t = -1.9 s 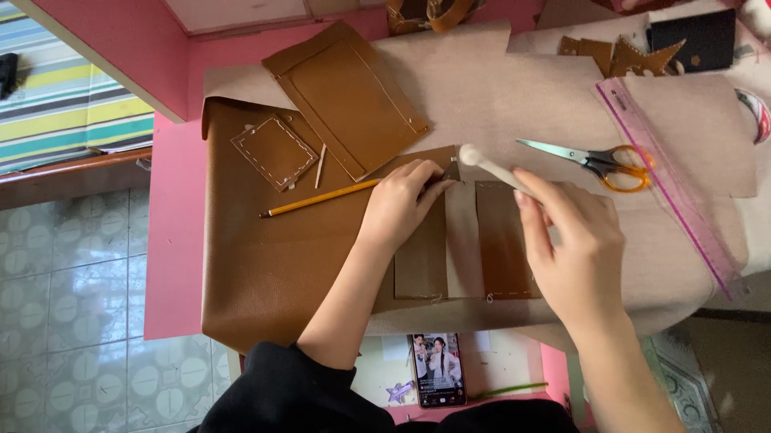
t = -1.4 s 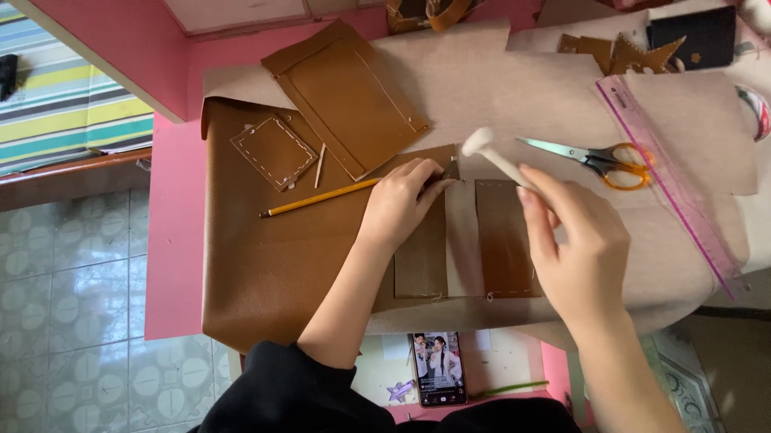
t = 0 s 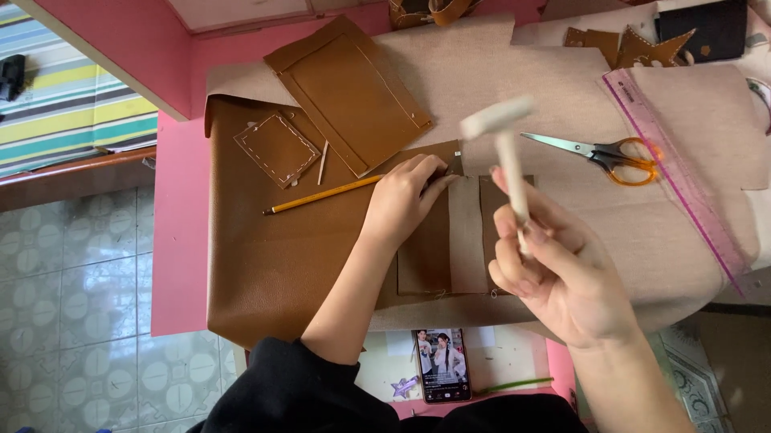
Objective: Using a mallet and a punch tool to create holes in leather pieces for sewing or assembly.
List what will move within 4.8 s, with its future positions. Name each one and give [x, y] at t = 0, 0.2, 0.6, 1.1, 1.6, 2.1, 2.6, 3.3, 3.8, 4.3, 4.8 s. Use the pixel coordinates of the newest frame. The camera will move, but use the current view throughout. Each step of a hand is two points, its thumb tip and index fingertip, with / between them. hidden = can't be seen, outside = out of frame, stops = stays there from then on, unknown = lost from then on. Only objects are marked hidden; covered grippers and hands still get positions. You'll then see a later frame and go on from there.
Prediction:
small white mallet: [510, 162] [476, 177] [531, 146] [510, 155] [505, 165] [506, 168] [507, 167] [497, 172] [501, 162] [505, 161] [509, 158]
right hand: [528, 232]/[499, 176] [493, 230]/[468, 199] [563, 188]/[560, 180] [548, 198]/[555, 207] [543, 215]/[527, 216] [539, 225]/[539, 215] [539, 227]/[539, 219] [529, 230]/[525, 222] [543, 221]/[538, 211] [547, 216]/[544, 206] [549, 211]/[546, 204]

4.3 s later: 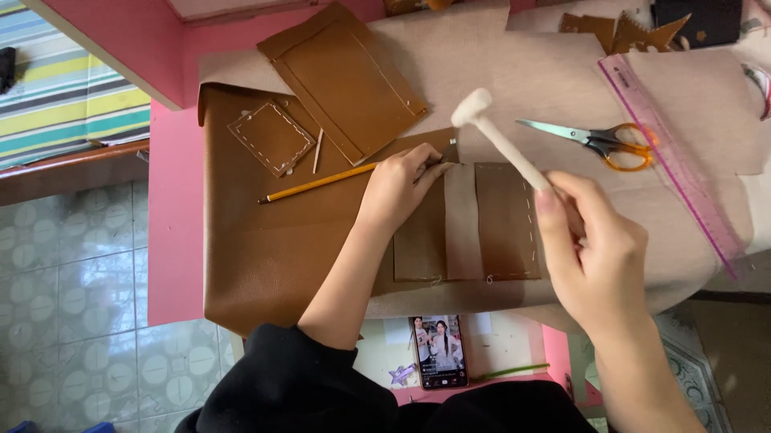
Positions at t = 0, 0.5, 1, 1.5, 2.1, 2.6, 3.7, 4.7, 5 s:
small white mallet: [502, 143] [506, 141] [505, 143] [499, 149] [498, 145] [503, 140] [531, 136] [494, 154] [426, 237]
right hand: [545, 198]/[542, 189] [546, 194]/[544, 187] [544, 198]/[544, 189] [539, 202]/[538, 194] [539, 195]/[533, 184] [548, 197]/[545, 188] [572, 209]/[574, 195] [525, 201]/[531, 195] [459, 248]/[464, 245]

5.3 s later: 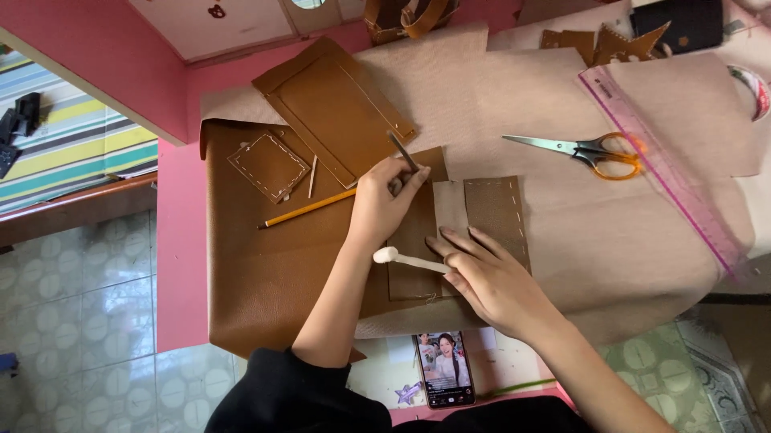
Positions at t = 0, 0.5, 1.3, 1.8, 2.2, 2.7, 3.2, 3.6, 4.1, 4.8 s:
small white mallet: [413, 261] [411, 261] [411, 262] [412, 264] [410, 264] [500, 166] [475, 149] [459, 166] [474, 167] [479, 158]
metal leather punch tool: [404, 153] [380, 146] [408, 163] [411, 162] [414, 163] [426, 163] [429, 166] stops
left hand: [424, 171]/[418, 172] [405, 160]/[406, 161] [427, 174]/[425, 166] [429, 175]/[428, 166] [429, 176]/[428, 166] [437, 177]/[430, 171] [434, 181]/[431, 178] stops
right hand: [443, 274]/[449, 270] [442, 275]/[448, 272] [441, 273]/[449, 271] [441, 274]/[451, 271] [441, 275]/[449, 271] [522, 208]/[513, 199] [515, 197]/[511, 184] [500, 202]/[495, 192] [515, 212]/[511, 202] [526, 205]/[523, 200]

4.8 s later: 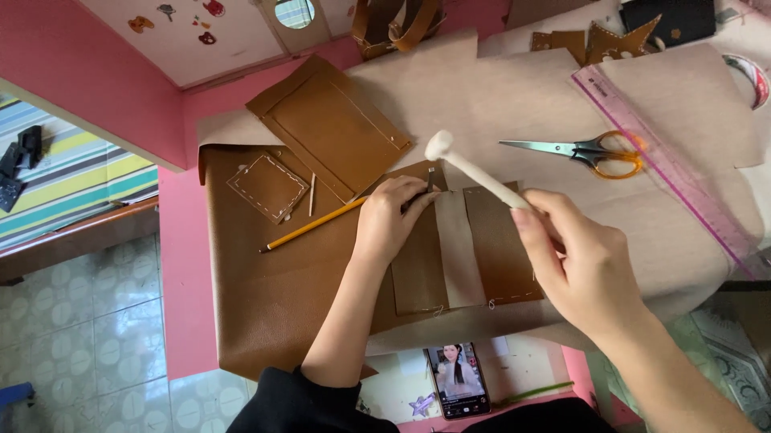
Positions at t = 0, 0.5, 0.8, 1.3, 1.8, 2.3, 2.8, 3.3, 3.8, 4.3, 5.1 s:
small white mallet: [473, 172] [468, 175] [477, 172] outside [400, 431] [425, 431] outside outside [537, 162] [454, 171] [476, 155]
right hand: [524, 218]/[521, 212] [513, 217]/[513, 213] [531, 209]/[529, 205] [454, 410]/[440, 400] [406, 383]/[397, 375] [407, 369]/[423, 366] [424, 411]/[418, 385] [430, 413]/[430, 387] [549, 202]/[544, 214] [494, 204]/[479, 201] [519, 201]/[514, 196]

